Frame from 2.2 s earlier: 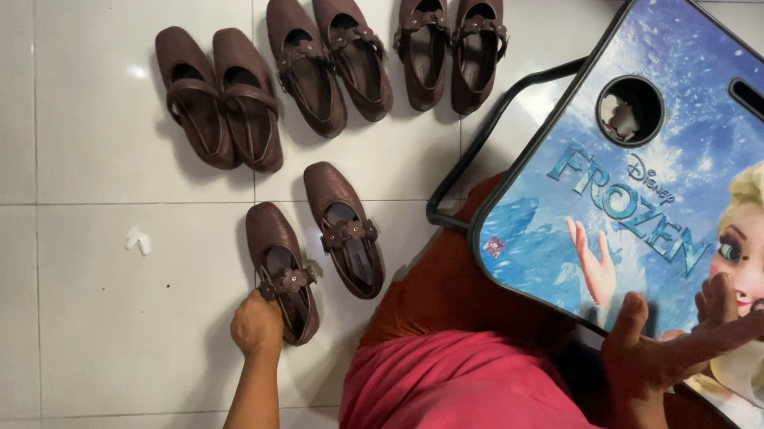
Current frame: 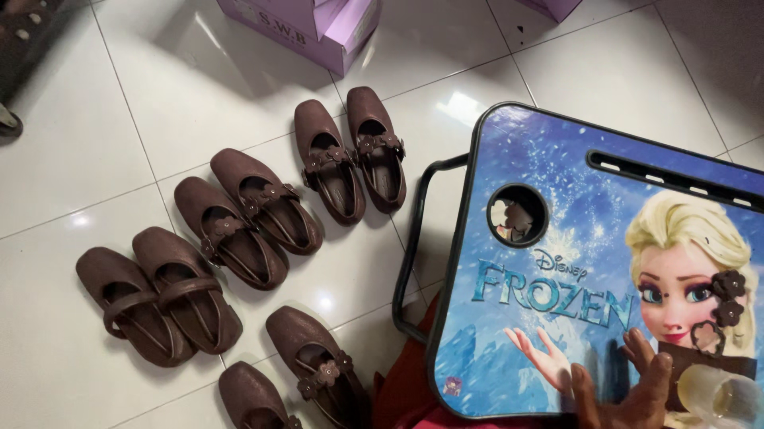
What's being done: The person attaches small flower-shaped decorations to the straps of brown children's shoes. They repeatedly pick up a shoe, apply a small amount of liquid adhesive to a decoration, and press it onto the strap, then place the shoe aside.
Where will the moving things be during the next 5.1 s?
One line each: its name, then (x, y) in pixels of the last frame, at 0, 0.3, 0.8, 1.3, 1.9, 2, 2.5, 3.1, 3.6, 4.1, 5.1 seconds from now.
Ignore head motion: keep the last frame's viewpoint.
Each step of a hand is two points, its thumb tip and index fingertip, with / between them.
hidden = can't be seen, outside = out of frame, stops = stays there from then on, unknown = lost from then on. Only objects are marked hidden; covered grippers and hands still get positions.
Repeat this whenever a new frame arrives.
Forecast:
brown shoe with flower-trimmed strap: (257, 403) outside outside outside outside outside outside outside hidden hidden hidden
brown strap shoe: (187, 290) (187, 290) (187, 290) (187, 290) (191, 294) (191, 304) (443, 249) (616, 283) (493, 248) (493, 248) (558, 267)
brown strap shoe: (134, 306) (134, 306) (134, 306) (134, 306) (135, 314) (138, 319) (347, 240) (608, 254) (448, 187) (503, 205) (503, 205)
brown flower decoration: (728, 286) (728, 286) (728, 286) (728, 286) (728, 286) (728, 286) (728, 286) (728, 286) (728, 286) (728, 286) outside
left hand: (272, 399)/(258, 412) outside outside (213, 426)/(198, 412) (188, 332)/(168, 341) (180, 341)/(161, 346) (383, 362)/(364, 351) (599, 320)/(574, 299) (441, 253)/(450, 226) (490, 278)/(503, 263) (502, 325)/(507, 301)
right hand: (585, 362)/(650, 360) (585, 368)/(676, 366) (602, 389)/(703, 362) (593, 373)/(688, 367) (585, 370)/(683, 368) (585, 371)/(683, 370) (635, 417)/(745, 428) outside outside outside outside

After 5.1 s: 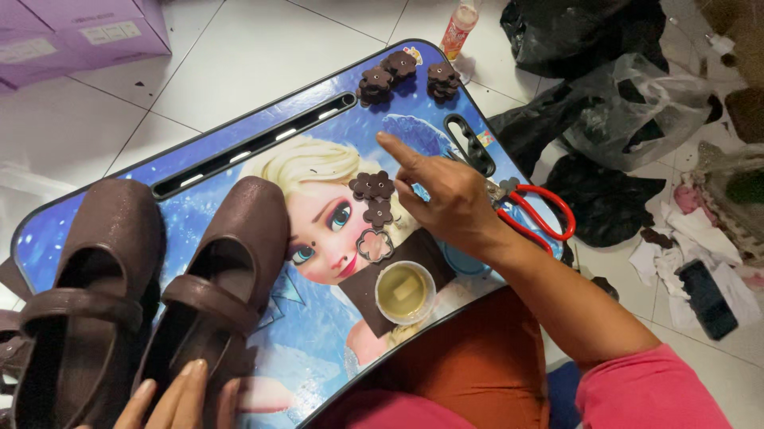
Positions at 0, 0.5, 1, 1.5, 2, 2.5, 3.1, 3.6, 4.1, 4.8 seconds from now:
brown flower decoration: (378, 186) (386, 183) (337, 331) (310, 336) (326, 340) (357, 352) (364, 368) (361, 367) (361, 378) (369, 391)
left hand: (237, 377)/(205, 364) (346, 354)/(343, 335) (332, 338)/(327, 325) (306, 343)/(272, 320) (321, 350)/(310, 330) (339, 367)/(336, 331) (344, 381)/(334, 335) (340, 380)/(327, 332) (341, 381)/(328, 333) (339, 391)/(343, 343)
right hand: (397, 186)/(384, 134) (391, 181)/(389, 116) (398, 323)/(404, 263) (378, 346)/(394, 289) (389, 352)/(421, 317) (419, 387)/(398, 369) (386, 383)/(368, 369) (382, 393)/(358, 371) (380, 381)/(354, 359) (377, 374)/(373, 350)

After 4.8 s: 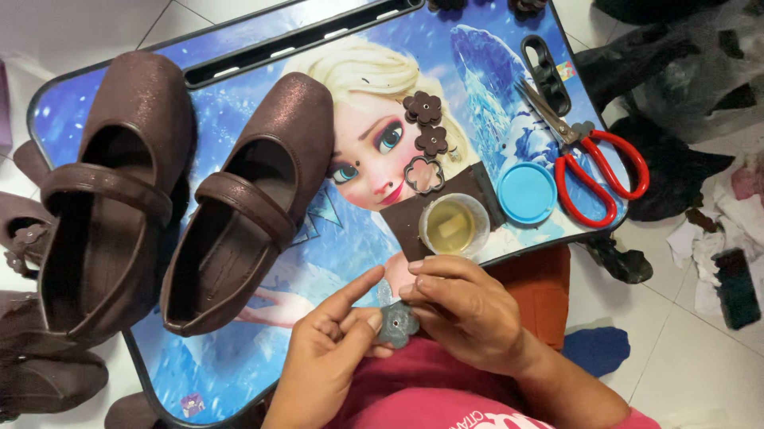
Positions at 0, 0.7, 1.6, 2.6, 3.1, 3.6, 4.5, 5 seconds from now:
brown strap shoe: (250, 204) (257, 193) (274, 251) (271, 249) (302, 274) (296, 273) (279, 244) (277, 228)
brown flower decoration: (396, 324) (335, 259) (274, 306) (279, 296) (334, 311) hidden hidden (327, 186)
brown flower decoration: (431, 141) (431, 141) (431, 141) (431, 141) (431, 141) (431, 141) (442, 138) (467, 124)
left hand: (372, 318)/(377, 273) (284, 251)/(242, 244) (312, 339)/(269, 280) (285, 288)/(263, 311) (338, 314)/(304, 321) (328, 304)/(304, 328) (260, 266)/(238, 281) (277, 277)/(269, 221)
right hand: (417, 306)/(425, 279) (363, 264)/(358, 201) (305, 296)/(259, 230) (309, 291)/(270, 223) (426, 284)/(446, 176) (514, 200)/(575, 110) (456, 140)/(483, 65) (486, 127)/(530, 64)

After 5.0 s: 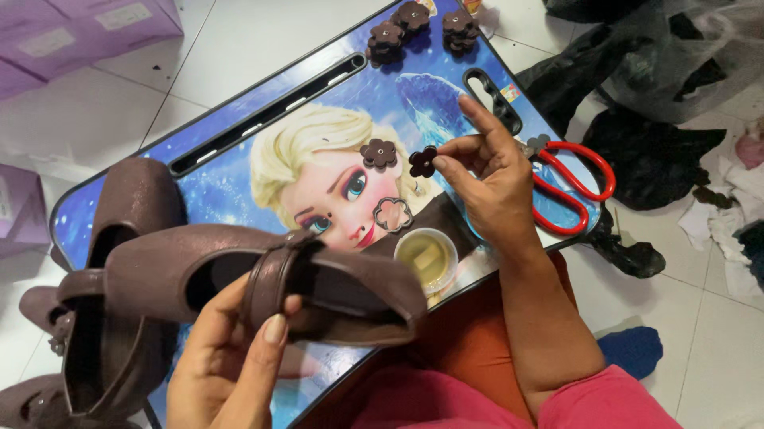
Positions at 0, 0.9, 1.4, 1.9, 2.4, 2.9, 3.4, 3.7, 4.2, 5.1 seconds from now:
brown strap shoe: (265, 286) (250, 317) (250, 317) (250, 317) (250, 317) (250, 317) (250, 317) (250, 317) (250, 317) (262, 305)
brown flower decoration: (301, 242) (214, 280) stops
brown flower decoration: (423, 161) (382, 329) (361, 311) (359, 303) (381, 314) (382, 325) (381, 330) (378, 332) (383, 342) (325, 338)
left hand: (262, 335)/(252, 283) (358, 348)/(334, 327) (345, 311)/(343, 296) (357, 311)/(331, 279) (361, 331)/(346, 290) (362, 342)/(340, 293) (362, 343)/(339, 294) (353, 344)/(334, 295) (356, 350)/(339, 301) (293, 349)/(252, 349)
right hand: (437, 163)/(464, 101) (406, 322)/(403, 236) (399, 304)/(417, 253) (410, 308)/(439, 272) (427, 351)/(424, 324) (420, 344)/(387, 326) (420, 339)/(385, 322) (415, 346)/(384, 332) (427, 310)/(405, 296) (346, 336)/(324, 278)

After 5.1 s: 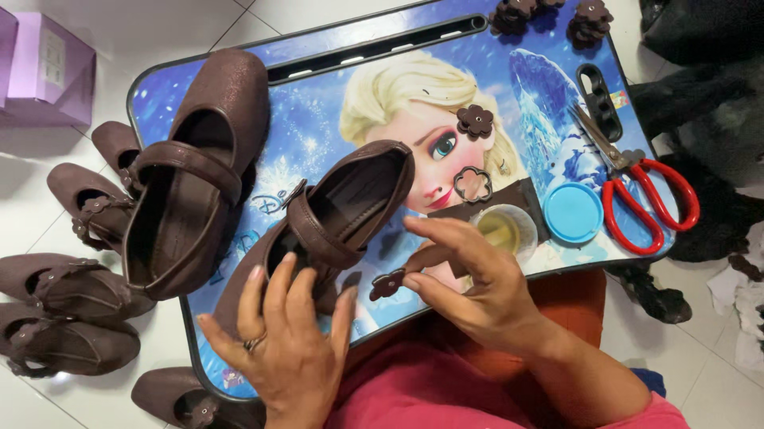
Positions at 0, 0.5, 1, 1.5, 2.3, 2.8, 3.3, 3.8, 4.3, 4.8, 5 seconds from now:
brown strap shoe: (316, 238) (336, 276) (333, 281) (333, 285) (347, 311) (344, 319) (334, 303) (326, 185) stops
brown flower decoration: (294, 194) (329, 229) (328, 231) (329, 234) (347, 266) (348, 271) (338, 262) (317, 140) (320, 132) stops
brown flower decoration: (388, 284) (366, 307) (365, 304) (362, 306) (385, 352) (381, 298) (378, 249) (374, 203) (364, 207) stops
brown flower decoration: (475, 122) (475, 122) (475, 122) (475, 122) (475, 122) (475, 122) (475, 122) (477, 118) (465, 255) (417, 257) (412, 255)
left hand: (344, 288)/(309, 275) (345, 319)/(336, 294) (344, 319)/(347, 289) (376, 333)/(351, 299) (388, 358)/(364, 343) (388, 336)/(362, 348) (368, 321)/(346, 325) (369, 212)/(341, 222) (450, 265)/(450, 243) (420, 266)/(412, 231) (415, 265)/(393, 221)
right hand: (414, 286)/(414, 221) (392, 300)/(371, 218) (391, 298)/(366, 223) (384, 304)/(364, 227) (428, 327)/(418, 265) (427, 331)/(416, 271) (510, 182)/(524, 117) (489, 128)/(508, 60) (496, 252)/(513, 188) (473, 276)/(497, 229) (487, 279)/(515, 250)

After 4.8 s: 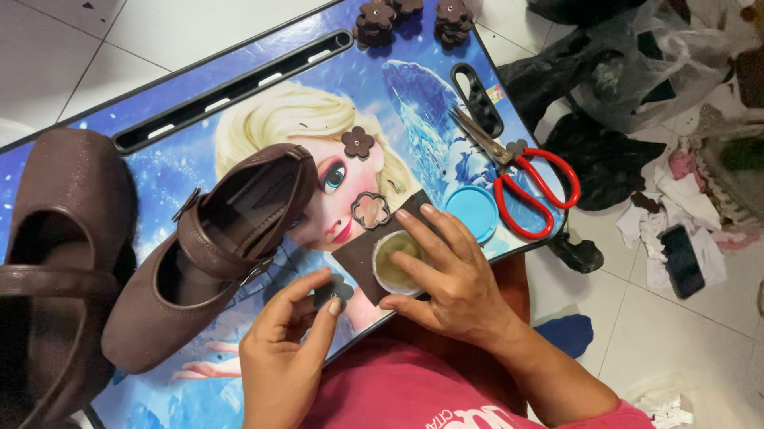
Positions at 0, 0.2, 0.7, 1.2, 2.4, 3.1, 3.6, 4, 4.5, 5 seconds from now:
brown flower decoration: (333, 292) (328, 292) (357, 293) (371, 301) (343, 310) (353, 309) (360, 311) (355, 315) (347, 341) (294, 286)
left hand: (333, 307)/(320, 272) (327, 307)/(298, 267) (337, 306)/(331, 271) (346, 316)/(336, 269) (319, 316)/(314, 282) (330, 318)/(325, 283) (335, 321)/(331, 281) (328, 322)/(327, 284) (325, 341)/(332, 302) (226, 279)/(207, 254)
right hand: (382, 307)/(396, 256) (393, 311)/(416, 274) (421, 339)/(423, 312) (395, 328)/(372, 311) (412, 310)/(419, 277) (409, 354)/(420, 320) (395, 352)/(362, 336) (399, 357)/(370, 346) (360, 342)/(358, 325) (323, 289)/(301, 209)

